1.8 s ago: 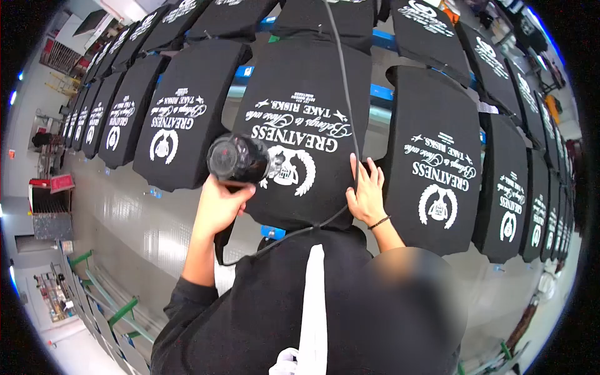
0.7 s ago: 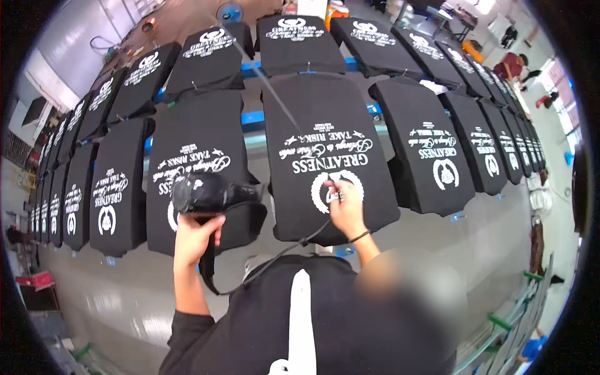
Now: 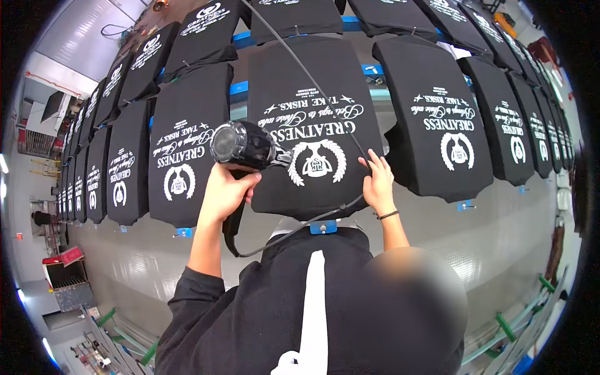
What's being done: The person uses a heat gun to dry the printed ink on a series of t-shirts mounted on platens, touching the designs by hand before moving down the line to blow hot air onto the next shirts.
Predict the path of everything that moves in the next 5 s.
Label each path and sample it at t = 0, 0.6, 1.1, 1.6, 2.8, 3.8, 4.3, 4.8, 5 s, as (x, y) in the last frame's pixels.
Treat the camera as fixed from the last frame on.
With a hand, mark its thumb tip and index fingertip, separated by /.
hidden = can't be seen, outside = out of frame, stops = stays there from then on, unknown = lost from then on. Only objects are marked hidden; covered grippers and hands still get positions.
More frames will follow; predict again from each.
black corded heat gun: (244, 147) (257, 131) (329, 142) (259, 172) (267, 170) (316, 161) (299, 142) (264, 154) (265, 181)
left hand: (259, 176)/(257, 177) (272, 159)/(269, 161) (348, 171)/(340, 165) (286, 191)/(284, 195) (292, 192)/(289, 192) (337, 189)/(325, 178) (320, 167)/(315, 167) (289, 175)/(284, 178) (291, 199)/(288, 201)
right hand: (371, 179)/(363, 160) (376, 175)/(381, 151) (394, 142)/(394, 141) (397, 114)/(382, 111) (394, 136)/(390, 122) (382, 169)/(364, 143) (371, 174)/(354, 149) (357, 178)/(337, 159) (361, 183)/(339, 167)

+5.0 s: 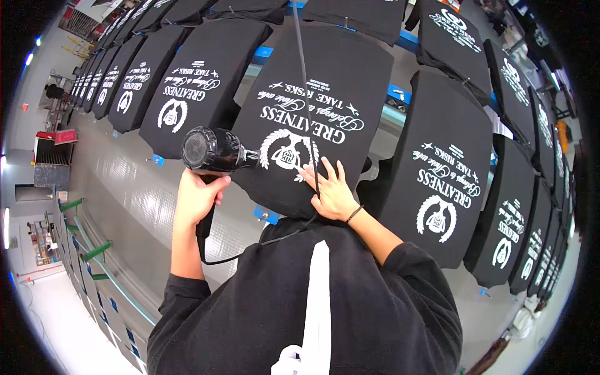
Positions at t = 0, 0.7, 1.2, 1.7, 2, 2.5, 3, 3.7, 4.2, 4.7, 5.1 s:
black corded heat gun: (214, 152) (284, 133) (275, 98) (204, 100) (239, 95) (301, 89) (223, 87) (251, 82) (300, 97) (287, 95) (210, 88)
left hand: (228, 179)/(226, 179) (291, 168)/(290, 166) (285, 131)/(283, 130) (218, 122)/(217, 124) (251, 124)/(250, 124) (306, 122)/(303, 123) (236, 112)/(232, 115) (261, 111)/(257, 114) (305, 131)/(302, 129) (294, 128)/(292, 126) (224, 110)/(222, 113)
right hand: (317, 196)/(302, 170) (354, 196)/(349, 168) (355, 189)/(356, 159) (317, 190)/(308, 162) (316, 200)/(307, 174) (318, 203)/(307, 178) (317, 202)/(306, 179) (318, 196)/(311, 173) (338, 192)/(333, 167) (348, 179)/(347, 150) (346, 166)/(349, 137)

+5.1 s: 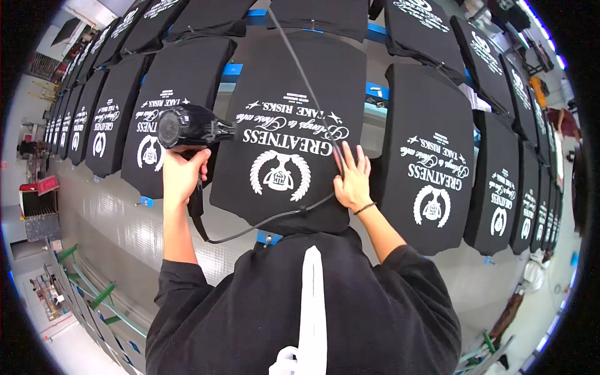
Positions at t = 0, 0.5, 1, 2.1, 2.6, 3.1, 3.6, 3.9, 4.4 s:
black corded heat gun: (189, 128) (320, 117) (204, 99) (238, 67) (305, 67) (234, 108) (425, 130) (463, 131) (501, 154)
left hand: (209, 150)/(208, 153) (329, 153)/(325, 152) (223, 123)/(221, 127) (253, 94)/(249, 98) (315, 99)/(310, 101) (249, 135)/(238, 130) (425, 163)/(420, 161) (461, 159)/(456, 154) (495, 175)/(494, 172)
right hand: (339, 177)/(337, 148) (374, 189)/(371, 162) (367, 174)/(360, 152) (376, 176)/(375, 157) (392, 183)/(390, 179) (391, 203)/(386, 192) (457, 205)/(450, 199) (487, 211)/(482, 207) (492, 222)/(490, 217)

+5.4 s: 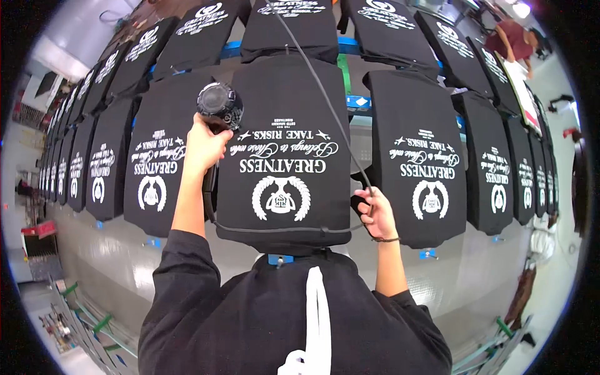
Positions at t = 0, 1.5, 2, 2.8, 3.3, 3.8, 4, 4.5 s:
black corded heat gun: (220, 107) (196, 134) (303, 124) (202, 160) (270, 155) (244, 160) (236, 190) (234, 209)
left hand: (229, 132)/(216, 123) (214, 153)/(211, 155) (315, 154)/(312, 152) (225, 183)/(221, 182) (288, 185)/(282, 180) (265, 184)/(263, 186) (261, 209)/(258, 212) (260, 226)/(257, 229)
right hand: (367, 198)/(368, 191) (364, 179)/(355, 154) (370, 189)/(366, 163) (359, 190)/(353, 164) (360, 191)/(355, 165) (374, 191)/(366, 172) (364, 195)/(355, 191) (365, 195)/(360, 193)

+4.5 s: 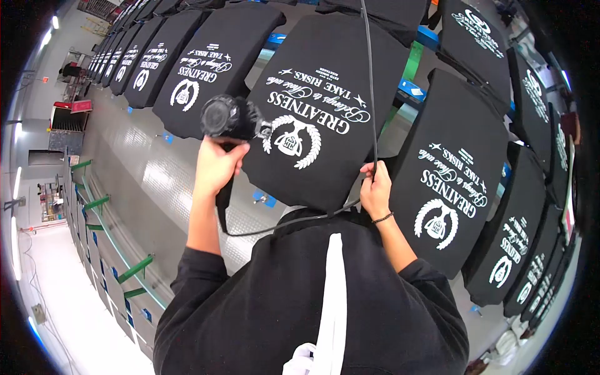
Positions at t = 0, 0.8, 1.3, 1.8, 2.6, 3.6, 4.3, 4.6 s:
black corded heat gun: (231, 120) (245, 126) (275, 129) (218, 150) (502, 160) (480, 149) (524, 190) (502, 166)
left hand: (247, 146)/(244, 148) (256, 157)/(253, 156) (279, 166)/(277, 163) (228, 180)/(224, 178) (493, 187)/(489, 181) (473, 178)/(470, 163) (515, 213)/(513, 209) (495, 191)/(493, 189)
right hand: (372, 177)/(367, 171) (375, 196)/(370, 184) (371, 202)/(367, 189) (366, 217)/(365, 203) (486, 265)/(490, 256) (476, 275)/(483, 270) (500, 266)/(498, 258) (503, 252)/(501, 246)

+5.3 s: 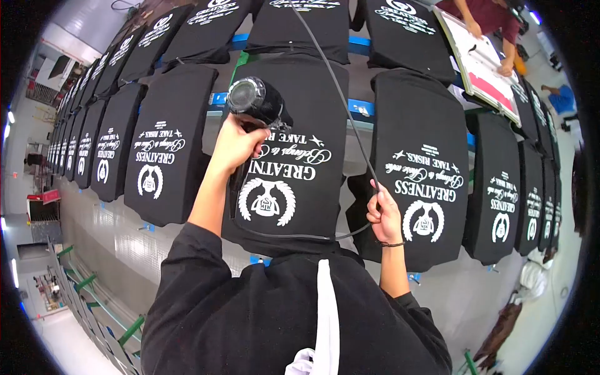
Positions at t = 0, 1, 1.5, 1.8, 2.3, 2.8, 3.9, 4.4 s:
black corded heat gun: (256, 102) (182, 138) (278, 138) (272, 133) (186, 157) (247, 165) (190, 210) (215, 202)
left hand: (267, 132)/(264, 129) (196, 159)/(195, 160) (290, 170)/(288, 169) (284, 167)/(282, 164) (203, 179)/(201, 183) (262, 196)/(261, 195) (212, 231)/(209, 232) (235, 226)/(226, 221)
right hand: (382, 192)/(373, 182) (357, 183)/(347, 178) (373, 196)/(364, 191) (380, 199)/(372, 197) (355, 187)/(344, 184) (355, 196)/(347, 190) (333, 212)/(323, 191) (341, 218)/(331, 201)

